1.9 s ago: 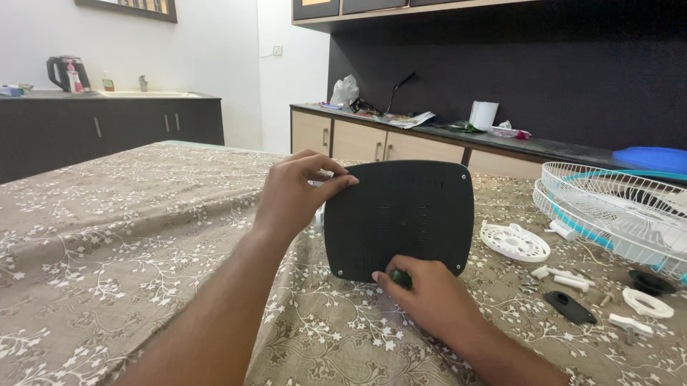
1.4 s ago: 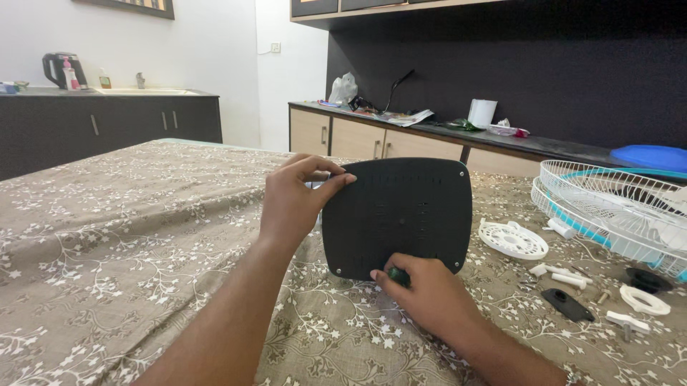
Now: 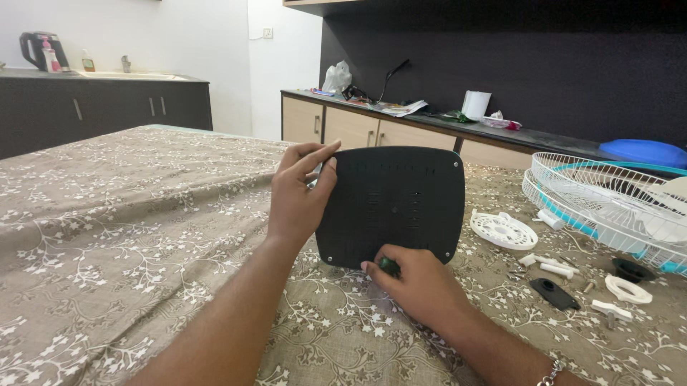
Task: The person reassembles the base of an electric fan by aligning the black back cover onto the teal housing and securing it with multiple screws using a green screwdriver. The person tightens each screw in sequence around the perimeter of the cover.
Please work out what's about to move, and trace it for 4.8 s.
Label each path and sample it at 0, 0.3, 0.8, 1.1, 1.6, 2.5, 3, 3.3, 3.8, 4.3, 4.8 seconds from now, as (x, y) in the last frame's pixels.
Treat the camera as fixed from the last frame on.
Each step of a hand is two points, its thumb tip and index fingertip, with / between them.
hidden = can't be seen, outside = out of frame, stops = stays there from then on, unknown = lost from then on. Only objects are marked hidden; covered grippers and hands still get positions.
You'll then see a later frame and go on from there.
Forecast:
green screwdriver: (389, 266) (411, 244) (401, 166) (366, 163) (366, 166) (346, 159) hidden hidden hidden hidden hidden
left hand: (335, 162)/(336, 142) (329, 170)/(321, 148) (335, 172)/(329, 146) (337, 173)/(326, 149) (335, 172)/(328, 156) stops
right hand: (364, 267)/(379, 272) (399, 233)/(394, 239) (385, 172)/(389, 163) (349, 170)/(349, 156) (346, 171)/(352, 157) (347, 168)/(340, 127) (339, 175)/(321, 145) (337, 181)/(323, 146) (331, 177)/(320, 146) (329, 182)/(318, 149) (339, 185)/(319, 151)

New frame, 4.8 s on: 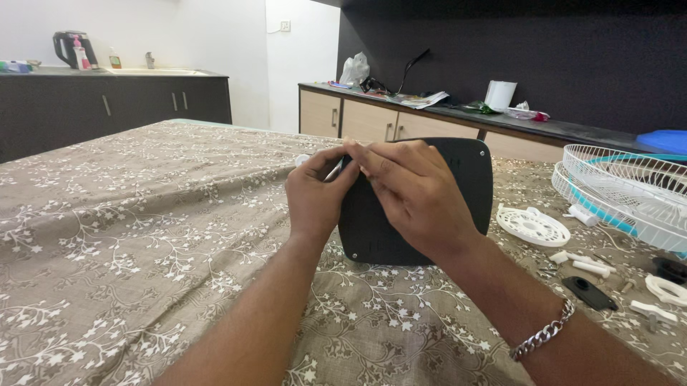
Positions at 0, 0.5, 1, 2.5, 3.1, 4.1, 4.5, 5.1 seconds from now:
green screwdriver: hidden (373, 173) hidden hidden hidden (357, 163) stops
right hand: (366, 176)/(348, 141) (358, 180)/(358, 153) (358, 174)/(343, 147) (361, 182)/(343, 141) (362, 172)/(343, 131) (370, 174)/(349, 139) (365, 167)/(346, 140) (363, 176)/(343, 138)

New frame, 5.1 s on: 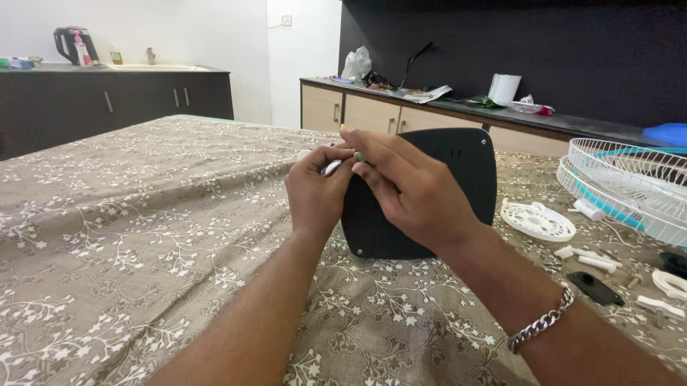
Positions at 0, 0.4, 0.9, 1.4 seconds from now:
fan base with black cover: (419, 194) (419, 196) (435, 196) (422, 192)
green screwdriver: (359, 157) (367, 151) (376, 143) (534, 110)
left hand: (353, 157)/(350, 153) (352, 161)/(347, 148) (397, 183)/(374, 158) (371, 168)/(358, 147)
right hand: (365, 170)/(346, 131) (357, 174)/(335, 153) (372, 155)/(379, 133) (530, 123)/(519, 105)

